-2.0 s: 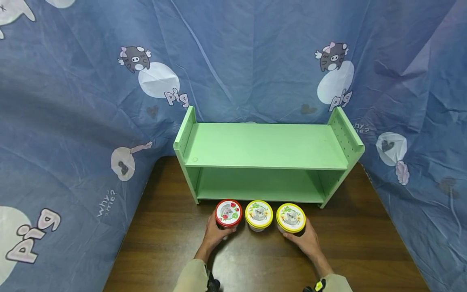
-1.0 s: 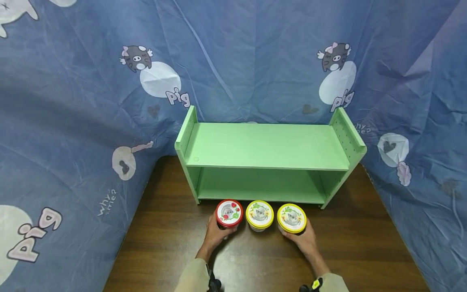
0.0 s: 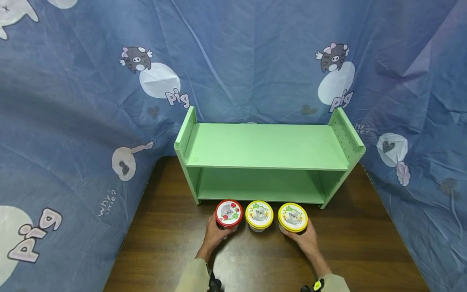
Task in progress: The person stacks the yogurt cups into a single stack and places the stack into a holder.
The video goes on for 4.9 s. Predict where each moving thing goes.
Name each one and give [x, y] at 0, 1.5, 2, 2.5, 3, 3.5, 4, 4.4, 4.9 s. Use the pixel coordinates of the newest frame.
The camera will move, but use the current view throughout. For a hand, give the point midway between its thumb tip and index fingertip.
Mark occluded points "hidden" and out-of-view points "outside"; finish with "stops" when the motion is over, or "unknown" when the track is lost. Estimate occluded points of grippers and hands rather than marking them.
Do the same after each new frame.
yogurt cup with yellow lid: [293, 219] [292, 212] [291, 210] [288, 208] [280, 206] [273, 203] [269, 204] [266, 204] [263, 204]
right hand: [288, 220] [288, 213] [286, 210] [282, 207] [275, 206] [270, 204] [266, 204] [263, 204] [260, 205]

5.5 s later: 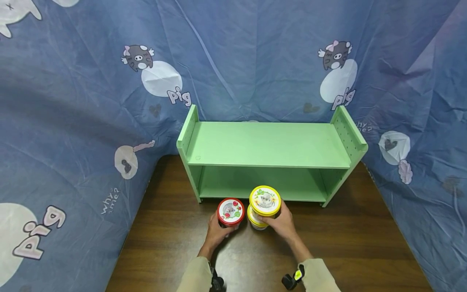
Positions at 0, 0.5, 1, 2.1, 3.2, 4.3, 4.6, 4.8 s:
yogurt cup with red lid: [231, 213] [231, 213] [231, 213] [231, 213] [228, 212] [228, 205] stops
left hand: [230, 213] [230, 213] [230, 214] [229, 214] [226, 212] [226, 203] [227, 201] [226, 200]

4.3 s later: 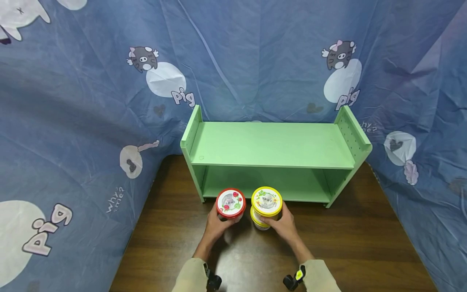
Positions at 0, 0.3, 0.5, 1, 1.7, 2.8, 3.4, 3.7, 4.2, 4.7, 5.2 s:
yogurt cup with red lid: [231, 205] [232, 203] [232, 202] [233, 198] [236, 195] [249, 190] [256, 190] [259, 190] [262, 190] [264, 190] [266, 191]
left hand: [229, 203] [230, 201] [229, 199] [231, 197] [236, 195] [246, 191] [254, 191] [257, 190] [260, 191] stops

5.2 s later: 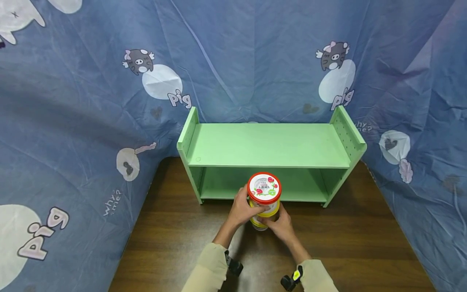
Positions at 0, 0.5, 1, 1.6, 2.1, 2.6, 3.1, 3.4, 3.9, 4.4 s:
left hand: [260, 192] [260, 192] [260, 192] [259, 192] [259, 191] [255, 193] [250, 198] [249, 203] [246, 206] [247, 209]
right hand: [261, 205] [261, 205] [261, 206] [262, 205] [266, 205] [270, 206] [275, 205] [279, 203] [282, 200] [287, 195]

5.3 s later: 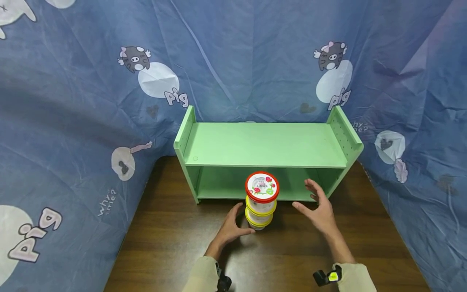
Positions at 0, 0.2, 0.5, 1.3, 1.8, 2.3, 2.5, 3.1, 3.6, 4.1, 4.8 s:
right hand: [296, 188] [300, 185] [304, 183] [318, 173] [327, 166] [337, 159] [340, 156] [344, 148] [343, 149] stops

